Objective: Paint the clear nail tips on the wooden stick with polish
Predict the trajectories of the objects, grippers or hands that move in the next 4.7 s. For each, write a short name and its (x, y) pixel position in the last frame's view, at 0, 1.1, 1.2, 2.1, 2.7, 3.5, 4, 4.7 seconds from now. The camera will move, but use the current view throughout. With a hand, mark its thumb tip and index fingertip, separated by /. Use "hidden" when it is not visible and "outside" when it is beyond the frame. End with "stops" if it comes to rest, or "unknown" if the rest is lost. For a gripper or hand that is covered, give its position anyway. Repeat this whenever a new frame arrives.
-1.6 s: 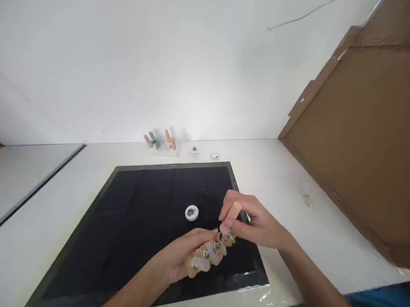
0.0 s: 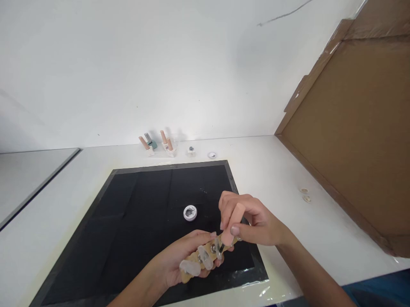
peach nail polish brush cap: (233, 223) (230, 225) (228, 215) (232, 223) (230, 223) (231, 218) (232, 222) (232, 216)
left hand: (219, 231)/(229, 247) (218, 230)/(226, 246) (217, 229)/(224, 243) (219, 228)/(222, 242) (217, 226)/(219, 241) (218, 229)/(225, 243) (219, 230)/(229, 249) (222, 231)/(233, 252)
right hand: (229, 227)/(235, 238) (222, 229)/(236, 239) (220, 219)/(232, 232) (222, 228)/(234, 239) (221, 228)/(233, 240) (224, 224)/(233, 237) (227, 224)/(235, 236) (226, 220)/(235, 232)

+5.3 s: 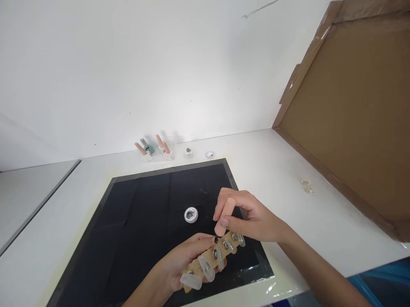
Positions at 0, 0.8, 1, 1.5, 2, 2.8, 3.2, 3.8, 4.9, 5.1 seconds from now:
wooden stick with clear nail tips: (213, 258) (207, 265) (206, 263) (203, 262) (200, 262) (205, 243) (201, 228) (194, 228) stops
peach nail polish brush cap: (225, 217) (229, 228) (228, 222) (224, 226) (227, 235) (246, 179) (242, 181) (236, 196) (229, 212) (228, 221)
left hand: (219, 233)/(232, 251) (219, 235)/(233, 255) (219, 235)/(233, 256) (219, 233)/(232, 254) (217, 234)/(229, 254) (199, 225)/(215, 219) (192, 218)/(202, 207) (205, 235)/(193, 212) (210, 235)/(194, 216) (209, 235)/(196, 218)
right hand: (218, 222)/(229, 235) (221, 236)/(232, 244) (221, 228)/(232, 238) (218, 236)/(229, 245) (220, 245)/(231, 251) (247, 179)/(240, 187) (247, 184)/(237, 184) (234, 194)/(225, 189) (219, 209)/(222, 221) (216, 218)/(221, 229)

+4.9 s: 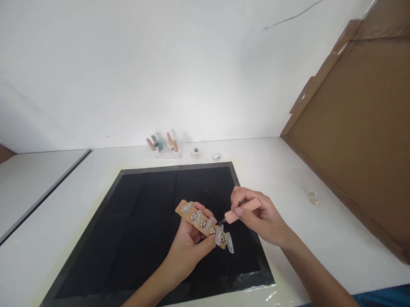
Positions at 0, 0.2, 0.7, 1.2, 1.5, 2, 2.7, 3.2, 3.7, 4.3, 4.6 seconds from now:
wooden stick with clear nail tips: (204, 224) (204, 224) (200, 220) (196, 220) (196, 220) (196, 222) (191, 221) (190, 222) (189, 228) (193, 232) (195, 234)
peach nail polish brush cap: (242, 211) (240, 219) (241, 195) (227, 203) (226, 204) (225, 204) (231, 199) (226, 202) (249, 206) (240, 215) (243, 220)
left hand: (220, 233)/(204, 212) (219, 233)/(206, 215) (215, 226)/(201, 206) (210, 222)/(201, 210) (211, 225)/(203, 213) (214, 227)/(205, 222) (210, 222)/(194, 215) (209, 224)/(193, 217) (205, 226)/(193, 224) (206, 228)/(199, 228) (207, 228)/(201, 229)
right hand: (232, 208)/(235, 219) (229, 216)/(234, 227) (237, 197)/(229, 196) (220, 219)/(216, 210) (219, 221)/(215, 212) (218, 222)/(215, 212) (223, 219)/(220, 205) (220, 225)/(218, 210) (245, 206)/(234, 211) (229, 217)/(234, 229) (232, 221)/(239, 233)

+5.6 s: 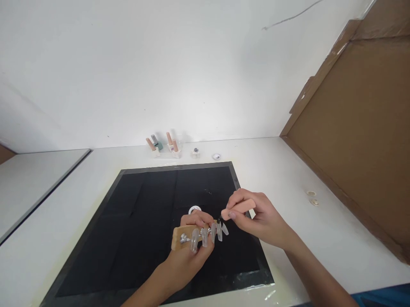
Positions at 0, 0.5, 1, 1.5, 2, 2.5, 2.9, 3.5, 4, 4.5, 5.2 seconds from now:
wooden stick with clear nail tips: (199, 235) (200, 234) (200, 235) (200, 235) (200, 232) (200, 231) (199, 229) (196, 227) (197, 225) (202, 230) (203, 230)
peach nail polish brush cap: (238, 209) (240, 216) (239, 223) (236, 218) (239, 213) (240, 220) (239, 223) (240, 208) (248, 209) (243, 226) (243, 227)
left hand: (208, 229)/(212, 236) (208, 230)/(213, 236) (209, 229)/(214, 234) (208, 230)/(213, 232) (208, 230)/(211, 231) (209, 231)/(213, 232) (211, 231)/(209, 228) (212, 231)/(199, 226) (213, 231)/(199, 219) (214, 240)/(207, 219) (214, 243)/(207, 220)
right hand: (229, 212)/(235, 226) (229, 218)/(237, 230) (228, 224)/(237, 234) (227, 220)/(231, 227) (229, 217)/(234, 228) (227, 222)/(238, 234) (228, 226)/(237, 235) (232, 213)/(233, 223) (241, 211)/(237, 214) (234, 232)/(226, 223) (235, 228)/(238, 236)

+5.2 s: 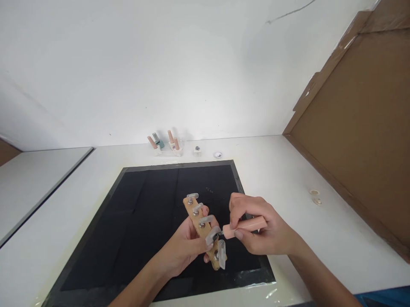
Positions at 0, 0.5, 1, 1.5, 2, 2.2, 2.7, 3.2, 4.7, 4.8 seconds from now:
wooden stick with clear nail tips: (204, 229) (204, 228) (203, 228) (205, 228) (205, 229) (205, 229) (208, 229) (201, 225) (199, 217) (199, 217)
peach nail polish brush cap: (244, 227) (246, 230) (245, 220) (242, 222) (248, 218) (244, 218) (243, 218) (241, 215) (242, 199) (241, 202)
left hand: (215, 242)/(208, 219) (217, 238)/(208, 219) (218, 240)/(207, 220) (220, 241)/(210, 222) (220, 242)/(209, 225) (220, 241)/(210, 224) (219, 244)/(220, 235) (217, 236)/(205, 217) (212, 222)/(202, 206) (212, 222)/(202, 206)
right hand: (236, 228)/(239, 236) (234, 235)/(236, 238) (237, 222)/(238, 228) (231, 226)/(235, 231) (236, 219)/(240, 225) (234, 219)/(237, 224) (237, 221)/(240, 225) (231, 217)/(234, 223) (233, 202)/(234, 201) (231, 202)/(234, 205)

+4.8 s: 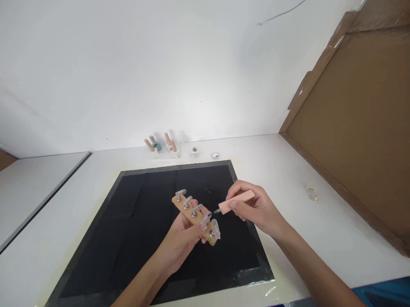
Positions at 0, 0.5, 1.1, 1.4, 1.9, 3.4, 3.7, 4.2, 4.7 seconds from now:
wooden stick with clear nail tips: (195, 217) (196, 217) (196, 218) (195, 218) (196, 219) (198, 222) (197, 222) (197, 223) (207, 229)
peach nail polish brush cap: (236, 201) (228, 206) (231, 203) (233, 199) (231, 203) (235, 212) (236, 197) (236, 194) (241, 184)
left hand: (208, 222)/(199, 207) (208, 221)/(200, 206) (208, 222)/(200, 207) (207, 223)/(198, 209) (211, 226)/(200, 210) (214, 230)/(200, 218) (213, 230)/(198, 217) (212, 230)/(198, 216) (218, 240)/(211, 221)
right hand: (226, 201)/(229, 204) (218, 203)/(227, 212) (219, 199)/(229, 208) (222, 195)/(229, 205) (220, 200)/(230, 210) (223, 210)/(234, 218) (226, 192)/(233, 204) (226, 188)/(234, 201) (233, 175)/(240, 191)

